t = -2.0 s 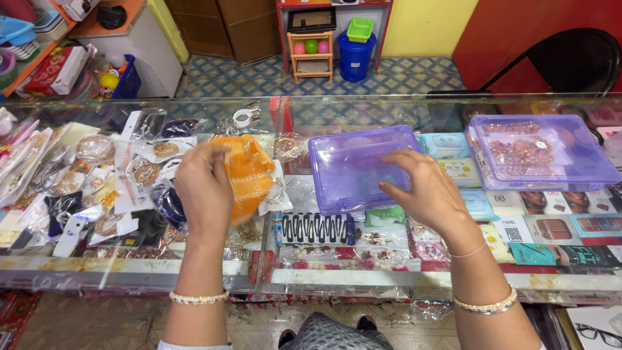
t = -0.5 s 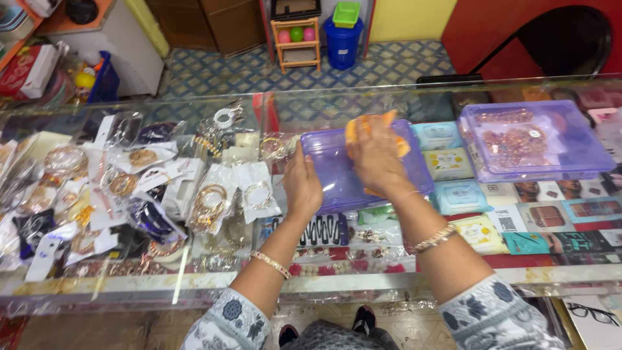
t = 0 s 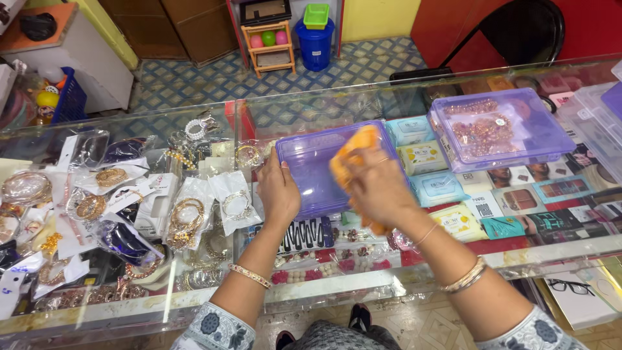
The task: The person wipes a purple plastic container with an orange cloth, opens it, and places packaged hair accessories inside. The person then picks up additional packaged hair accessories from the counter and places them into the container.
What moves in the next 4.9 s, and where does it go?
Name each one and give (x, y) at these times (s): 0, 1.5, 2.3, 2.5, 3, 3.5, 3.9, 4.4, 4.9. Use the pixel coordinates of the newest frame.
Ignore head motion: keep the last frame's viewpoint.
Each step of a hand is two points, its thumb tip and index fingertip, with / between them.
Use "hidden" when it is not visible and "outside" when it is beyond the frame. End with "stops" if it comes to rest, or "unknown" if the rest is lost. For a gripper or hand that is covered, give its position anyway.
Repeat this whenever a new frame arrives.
empty purple plastic container: (335, 170) (343, 160) (340, 161) (335, 163) (327, 159) (327, 152) (341, 162) (341, 153) (379, 135)
orange cloth: (355, 160) (310, 138) (319, 150) (342, 140) (360, 152) (363, 149) (322, 148) (380, 130) (342, 139)
left hand: (284, 167)/(272, 149) (276, 156)/(275, 141) (276, 158)/(270, 142) (276, 160)/(272, 143) (268, 171)/(280, 161) (288, 165)/(278, 148) (289, 171)/(279, 154) (320, 192)/(298, 150) (327, 158)/(316, 138)
right hand: (351, 183)/(343, 161) (282, 156)/(282, 143) (296, 178)/(293, 164) (325, 180)/(324, 153) (359, 134)/(361, 120) (354, 129)/(358, 115) (314, 161)/(309, 143) (397, 107)/(398, 84) (338, 128)/(342, 109)

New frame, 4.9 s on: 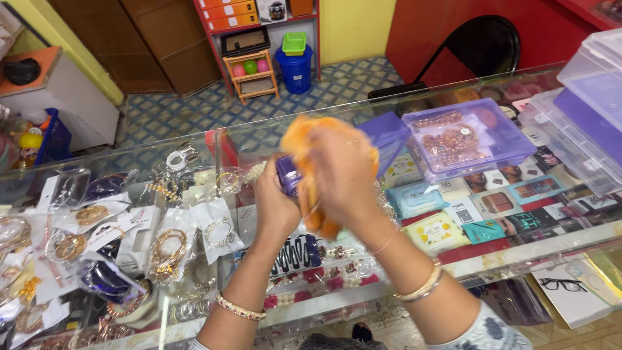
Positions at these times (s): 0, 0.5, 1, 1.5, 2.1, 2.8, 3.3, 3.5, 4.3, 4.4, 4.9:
empty purple plastic container: (355, 154) (323, 161) (307, 160) (304, 165) (295, 189) (300, 169) (322, 150) (318, 158) (305, 163) (313, 162) (316, 158)
orange cloth: (316, 160) (358, 125) (354, 131) (356, 139) (348, 150) (339, 181) (372, 158) (374, 129) (353, 129) (374, 125) (368, 123)
left hand: (308, 179)/(296, 160) (307, 180)/(289, 154) (292, 176)/(274, 152) (287, 185)/(271, 158) (315, 184)/(294, 148) (316, 182)/(290, 148) (332, 164)/(312, 131) (333, 154)/(313, 117) (308, 164)/(287, 130) (310, 163)/(286, 133) (313, 160)/(289, 133)
right hand: (311, 151)/(313, 133) (349, 141)/(340, 122) (333, 130)/(327, 116) (345, 131)/(338, 118) (335, 145)/(328, 133) (358, 148)/(351, 123) (373, 139)/(366, 106) (347, 137)/(333, 100) (315, 139)/(301, 118) (338, 124)/(324, 101) (331, 121)/(320, 101)

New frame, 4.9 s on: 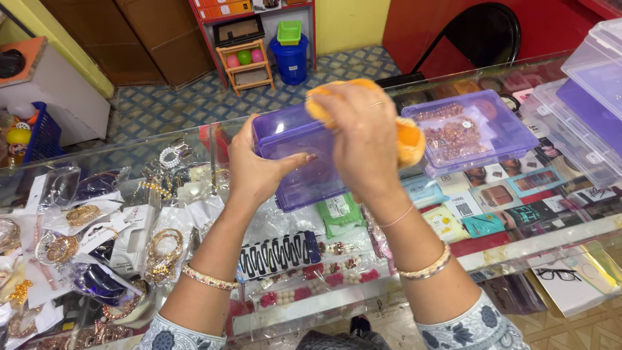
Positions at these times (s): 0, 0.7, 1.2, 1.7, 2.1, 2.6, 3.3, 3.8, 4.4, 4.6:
empty purple plastic container: (313, 154) (314, 149) (324, 152) (344, 141) (326, 158) (329, 156) (340, 149) (341, 153) (323, 164) (329, 173)
orange cloth: (367, 117) (353, 127) (338, 122) (321, 147) (363, 133) (388, 121) (327, 149) (337, 143) (391, 207) (393, 193)
left hand: (309, 155)/(283, 128) (318, 155)/(290, 126) (302, 178)/(290, 129) (304, 170)/(296, 136) (307, 177)/(298, 138) (299, 176)/(290, 137) (294, 177)/(283, 133) (299, 181)/(287, 137) (293, 193)/(303, 163) (315, 221)/(307, 182)
right hand: (328, 115)/(316, 93) (365, 119)/(342, 87) (330, 138)/(304, 110) (296, 163)/(280, 145) (357, 132)/(333, 103) (362, 123)/(344, 104) (299, 159)/(285, 134) (313, 165)/(297, 140) (396, 164)/(369, 143) (405, 148)/(385, 121)

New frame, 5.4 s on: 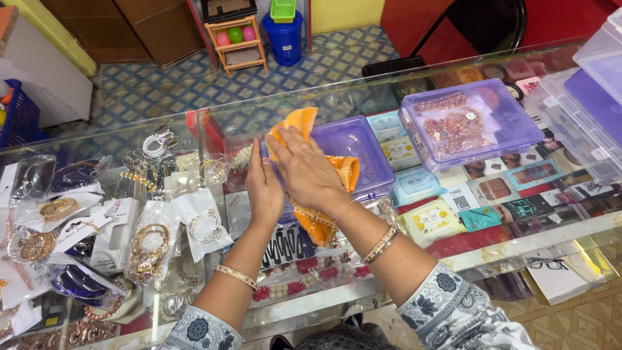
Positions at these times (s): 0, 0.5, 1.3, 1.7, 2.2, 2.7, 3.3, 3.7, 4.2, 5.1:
empty purple plastic container: (335, 163) (315, 166) (315, 157) (304, 158) (306, 157) (321, 153) (308, 159) (312, 158) (322, 146) (302, 164)
orange cloth: (313, 175) (346, 170) (328, 186) (335, 160) (347, 174) (304, 180) (352, 160) (361, 189) (371, 180) (343, 197)
left hand: (265, 159)/(255, 138) (263, 155)/(253, 131) (259, 152)/(253, 128) (257, 154)/(249, 128) (260, 152)/(253, 127) (260, 150)/(253, 126) (260, 150)/(254, 126) (259, 151)/(253, 127) (277, 149)/(263, 134) (265, 176)/(247, 158)
right hand: (280, 164)/(273, 137) (316, 167)/(314, 137) (306, 181)/(300, 154) (309, 136)/(318, 107) (326, 160)/(323, 132) (276, 163)/(270, 137) (336, 126)/(347, 101) (363, 150)/(378, 124) (383, 146)/(397, 107) (362, 168)/(346, 154)

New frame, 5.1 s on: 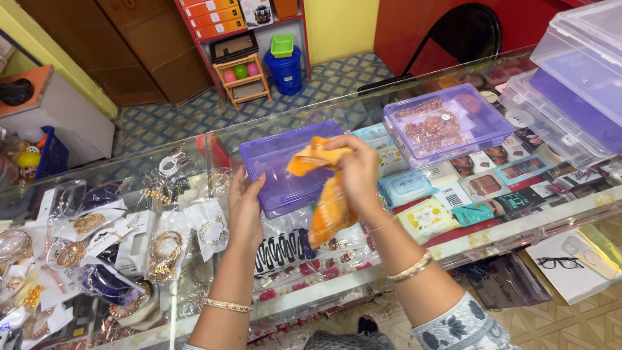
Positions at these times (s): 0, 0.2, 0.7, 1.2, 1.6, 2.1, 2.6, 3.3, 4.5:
empty purple plastic container: (294, 167) (302, 169) (297, 165) (309, 165) (326, 163) (326, 159) (329, 166) (310, 155) (323, 156)
orange cloth: (328, 190) (375, 194) (389, 204) (392, 186) (410, 216) (399, 222) (402, 207) (349, 190) (319, 144)
left hand: (262, 178)/(247, 166) (267, 180)/(251, 163) (295, 212)/(251, 161) (269, 207)/(254, 154) (302, 216)/(280, 154) (321, 209)/(313, 163) (302, 202)/(296, 140) (262, 147)/(251, 140) (293, 174)/(251, 134)
right hand: (344, 163)/(328, 152) (380, 141)/(379, 147) (348, 192)/(349, 157) (349, 168)/(356, 157) (401, 166)/(391, 150) (385, 178)/(378, 178) (383, 148)/(381, 156) (337, 183)/(343, 153) (305, 136)/(297, 117)

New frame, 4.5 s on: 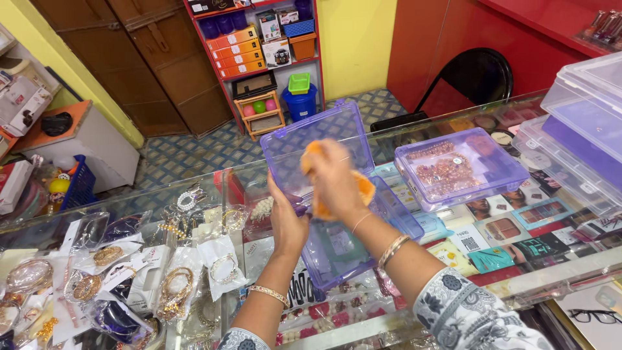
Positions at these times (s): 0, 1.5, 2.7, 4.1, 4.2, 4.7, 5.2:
orange cloth: (332, 183) (289, 201) (330, 188) (342, 198) (351, 193) (333, 181) (369, 192)
left hand: (306, 212)/(266, 172) (313, 196)/(281, 172) (310, 209)/(270, 172) (311, 214)/(275, 171) stops
right hand: (319, 175)/(311, 157) (290, 134)/(290, 144) (313, 167)/(322, 146) (331, 185)/(324, 181) (349, 164)/(346, 156) (319, 158)/(314, 136) (354, 169)/(353, 155)

